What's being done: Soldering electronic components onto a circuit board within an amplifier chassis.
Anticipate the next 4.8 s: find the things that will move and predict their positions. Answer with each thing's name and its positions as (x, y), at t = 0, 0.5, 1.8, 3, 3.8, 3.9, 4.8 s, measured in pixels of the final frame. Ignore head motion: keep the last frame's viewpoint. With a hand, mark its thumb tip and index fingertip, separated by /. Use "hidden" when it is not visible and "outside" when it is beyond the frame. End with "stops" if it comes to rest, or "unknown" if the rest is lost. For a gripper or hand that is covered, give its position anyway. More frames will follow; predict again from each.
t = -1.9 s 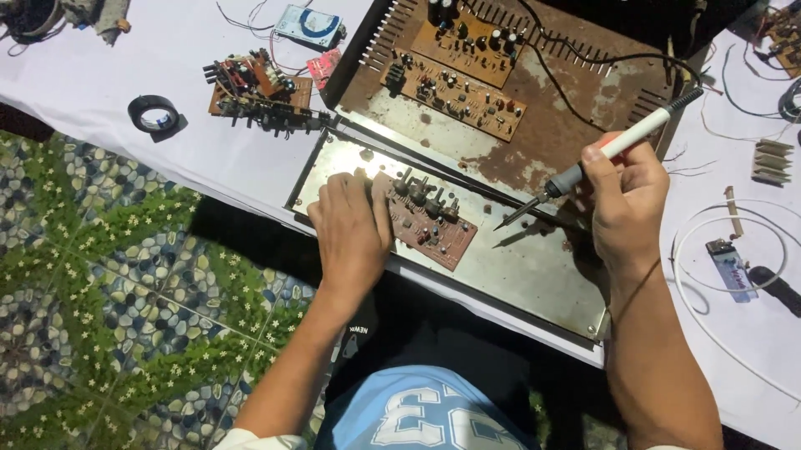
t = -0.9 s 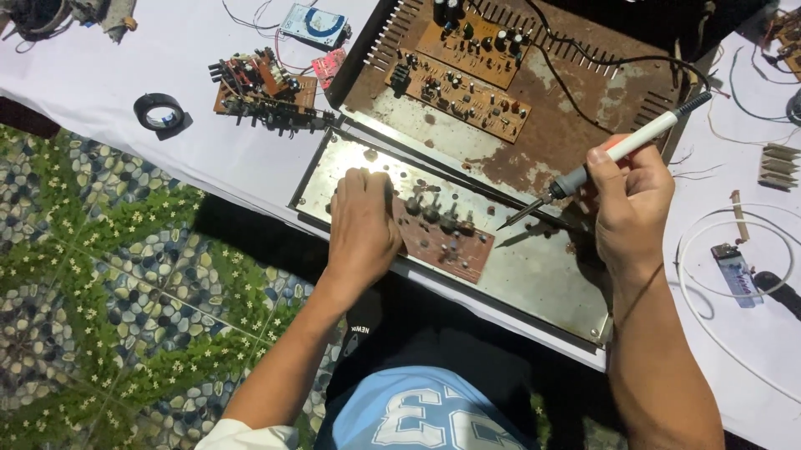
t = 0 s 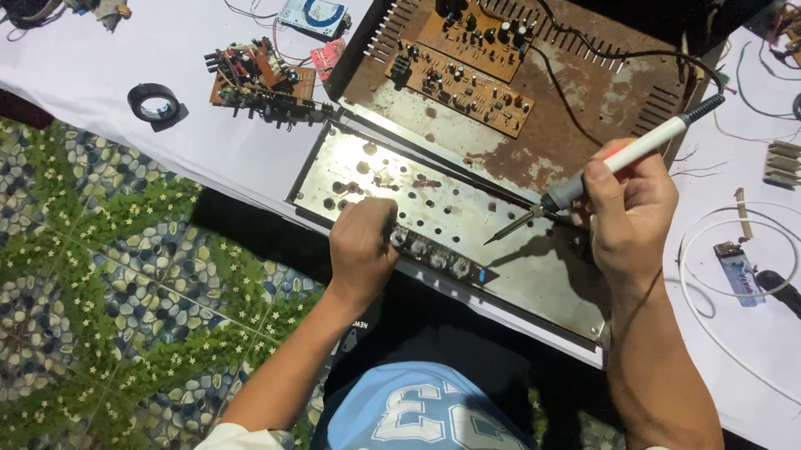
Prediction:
white and grey soldering iron: (588, 180) (568, 197) (558, 206) (545, 203) stops
reddish-brown circuit board with three potentiometers: (437, 256) (426, 270) stops
left hand: (362, 234)/(393, 225) (374, 219)/(392, 226) (390, 215)/(390, 231) (380, 217)/(389, 234) stops
right hand: (593, 164)/(597, 160) (568, 188)/(575, 179) (552, 200)/(552, 192) (548, 188)/(543, 185) stops

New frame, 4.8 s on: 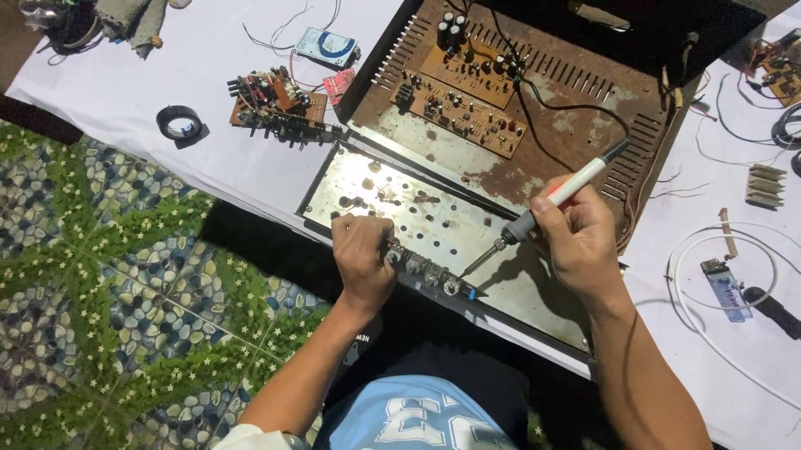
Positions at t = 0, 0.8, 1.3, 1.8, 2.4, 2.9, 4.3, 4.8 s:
white and grey soldering iron: (536, 215) (532, 214) (532, 213) (536, 214) (554, 206) (603, 178) (590, 169) (595, 167)
reddish-brown circuit board with three potentiometers: (428, 273) (429, 272) (429, 272) (427, 272) (431, 264) (427, 225) (450, 180) (449, 182)
left hand: (381, 227)/(392, 240) (384, 226)/(394, 241) (380, 225)/(393, 238) (382, 227)/(393, 240) (387, 227)/(393, 238) (384, 200)/(387, 191) (428, 198)/(442, 167) (425, 188)/(440, 177)
right hand: (536, 199)/(533, 198) (535, 198)/(531, 197) (535, 200)/(532, 199) (534, 201)/(531, 204) (555, 189)/(553, 192) (610, 161)/(603, 163) (595, 154)/(593, 155) (601, 152)/(600, 154)

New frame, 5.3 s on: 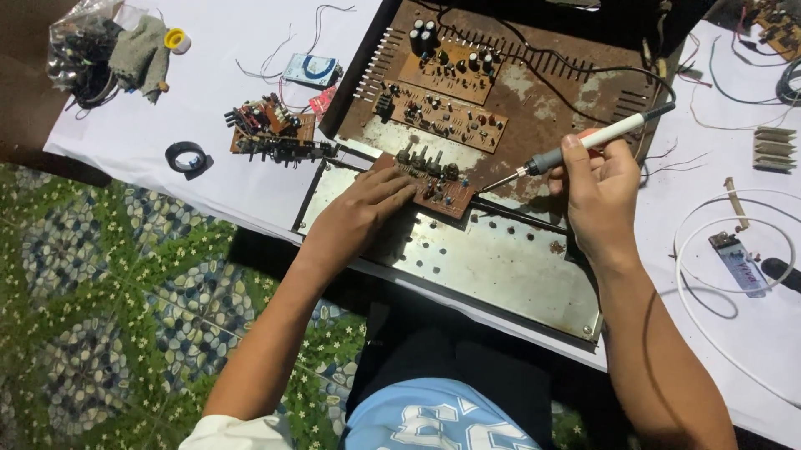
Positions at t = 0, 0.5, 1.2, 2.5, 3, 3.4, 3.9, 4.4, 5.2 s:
white and grey soldering iron: (564, 153) (556, 155) (530, 151) (489, 180) (466, 193) (460, 196) (480, 192) (464, 171) (449, 233)
reddish-brown circuit board with three potentiometers: (423, 185) (420, 186) (418, 187) (420, 189) (414, 193) (414, 193) (411, 195) (403, 199) (404, 198)
left hand: (391, 204)/(416, 188) (388, 207)/(404, 197) (390, 207)/(405, 198) (391, 211)/(403, 200) (398, 214)/(401, 208) (396, 212)/(400, 208) (396, 212)/(399, 212) (392, 212)/(391, 222) (387, 212)/(389, 219)
right hand: (568, 136)/(570, 139) (566, 135)/(568, 137) (541, 135)/(547, 133) (527, 151)/(536, 144) (523, 154)/(540, 146) (524, 155)/(539, 149) (546, 147)/(556, 144) (534, 97)/(537, 116) (470, 161)/(494, 171)

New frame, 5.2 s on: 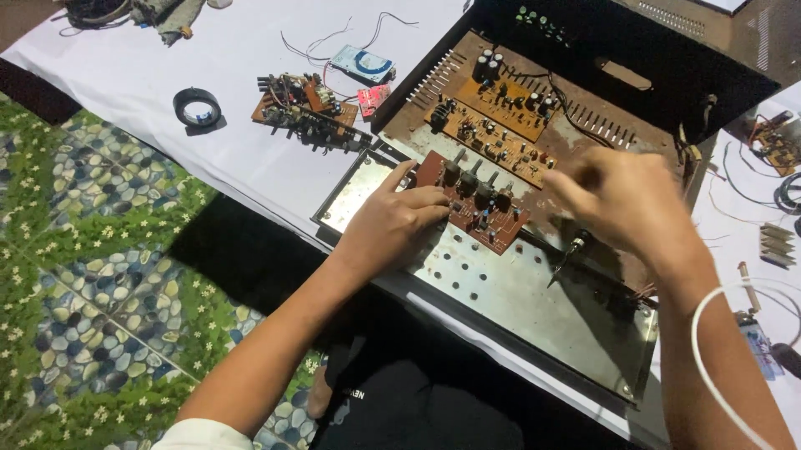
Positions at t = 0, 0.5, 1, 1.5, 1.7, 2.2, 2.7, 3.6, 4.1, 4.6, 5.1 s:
reddish-brown circuit board with three potentiometers: (471, 202) (469, 203) (465, 222) (440, 228) (443, 229) (442, 227) stops
left hand: (447, 214)/(444, 223) (448, 216)/(450, 220) (430, 208)/(443, 181) (459, 237)/(467, 219) (458, 249)/(463, 234) (469, 264)/(480, 239) (467, 276)/(481, 234) (461, 275)/(474, 238) stops
right hand: (546, 180)/(562, 199) (508, 198)/(504, 202) (500, 211)/(496, 221) (483, 237)/(482, 244) (494, 236)/(490, 238) (489, 235)/(486, 240) (492, 231)/(484, 232) (491, 235)/(481, 231) (496, 231)/(490, 222) (505, 236)/(494, 231) (498, 240)/(489, 234)

